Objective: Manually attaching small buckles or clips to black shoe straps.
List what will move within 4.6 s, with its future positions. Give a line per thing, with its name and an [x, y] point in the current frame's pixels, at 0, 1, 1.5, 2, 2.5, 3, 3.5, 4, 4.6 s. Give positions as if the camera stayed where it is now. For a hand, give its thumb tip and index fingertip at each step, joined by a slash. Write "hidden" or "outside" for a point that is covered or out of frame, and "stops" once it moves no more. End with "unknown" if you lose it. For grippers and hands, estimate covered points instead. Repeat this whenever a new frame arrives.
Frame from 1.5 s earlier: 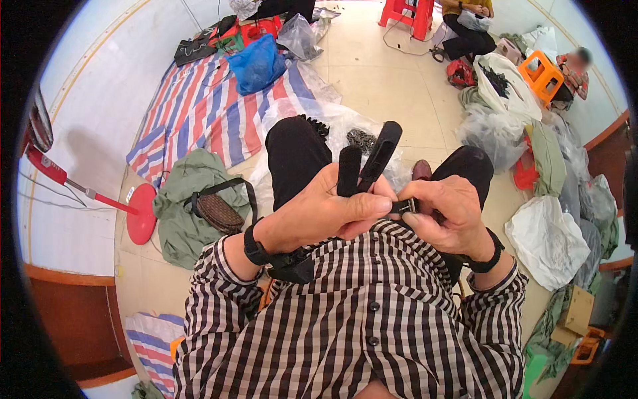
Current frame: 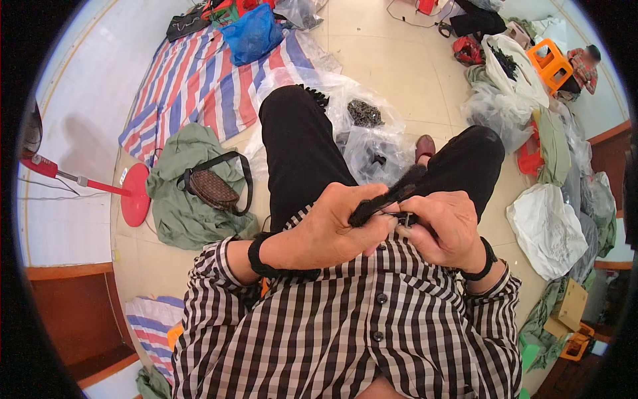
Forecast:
bunch of black shoe straps: [384, 199] [382, 192] [382, 183] [396, 186] [388, 188] [405, 183] [416, 191] [418, 191] [407, 208]
black shoe strap with metal buckle: [403, 217] [396, 211] [401, 212] [402, 219] [410, 222] [425, 216] [434, 222] [439, 219] [426, 228]
left hand: [389, 223]/[398, 215] [386, 213]/[384, 212] [392, 210]/[392, 224] [394, 215]/[387, 226] [399, 222]/[398, 229] [415, 218]/[410, 223] [425, 223]/[418, 227] [430, 227]/[423, 225] [410, 234]/[407, 228]
right hand: [402, 227]/[407, 205] [400, 219]/[405, 206] [401, 223]/[403, 206] [397, 231]/[398, 206] [409, 230]/[409, 208] [418, 223]/[424, 204] [423, 228]/[437, 208] [428, 225]/[441, 206] [418, 236]/[430, 218]

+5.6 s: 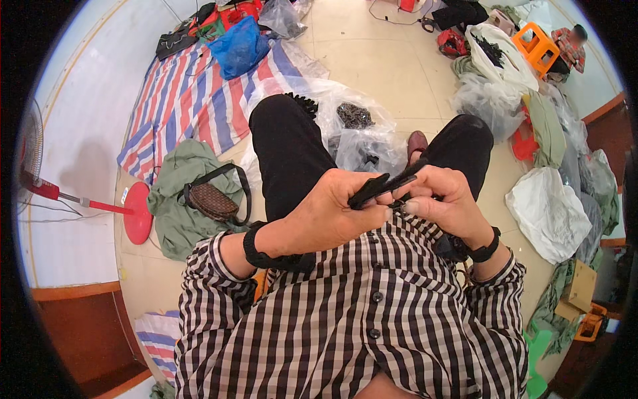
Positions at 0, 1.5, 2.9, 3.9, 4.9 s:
bunch of black shoe straps: [382, 187] [375, 162] [377, 166] [362, 147] [368, 150]
black shoe strap with metal buckle: [399, 203] [412, 186] [396, 177] [401, 151] [396, 142]
left hand: [387, 213]/[384, 210] [393, 193]/[392, 175] [387, 171]/[393, 153] [391, 171]/[389, 166] [385, 157]/[386, 152]
right hand: [405, 206]/[399, 194] [418, 178]/[400, 180] [402, 162]/[399, 145] [406, 154]/[399, 157] [408, 139]/[401, 141]

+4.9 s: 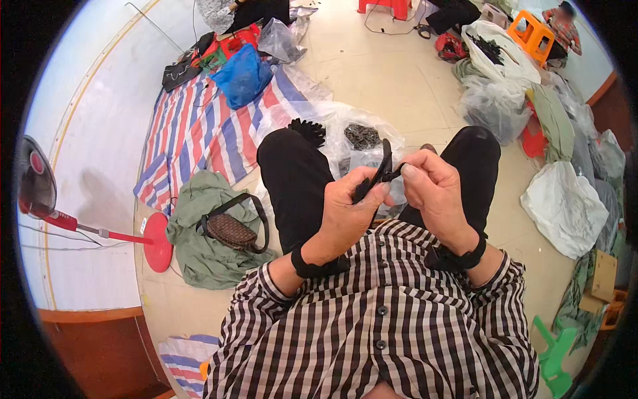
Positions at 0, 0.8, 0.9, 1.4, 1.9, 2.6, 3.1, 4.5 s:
bunch of black shoe straps: [371, 182] [377, 175] [377, 176] [379, 179] [374, 191] [381, 217] [375, 235] [366, 188]
black shoe strap with metal buckle: [395, 174] [393, 172] [392, 174] [394, 174] [384, 171] [389, 193] [411, 211] hidden
left hand: [387, 186]/[388, 181] [388, 176]/[389, 174] [387, 176]/[389, 175] [389, 182]/[389, 179] [390, 189]/[389, 184] [385, 223]/[387, 206] [388, 236]/[390, 226] [385, 208]/[386, 203]
right hand: [407, 168]/[401, 170] [404, 169]/[406, 180] [403, 171]/[405, 181] [405, 168]/[405, 179] [401, 182]/[396, 171] [402, 201]/[402, 206] [411, 154]/[408, 164] [392, 181]/[403, 200]

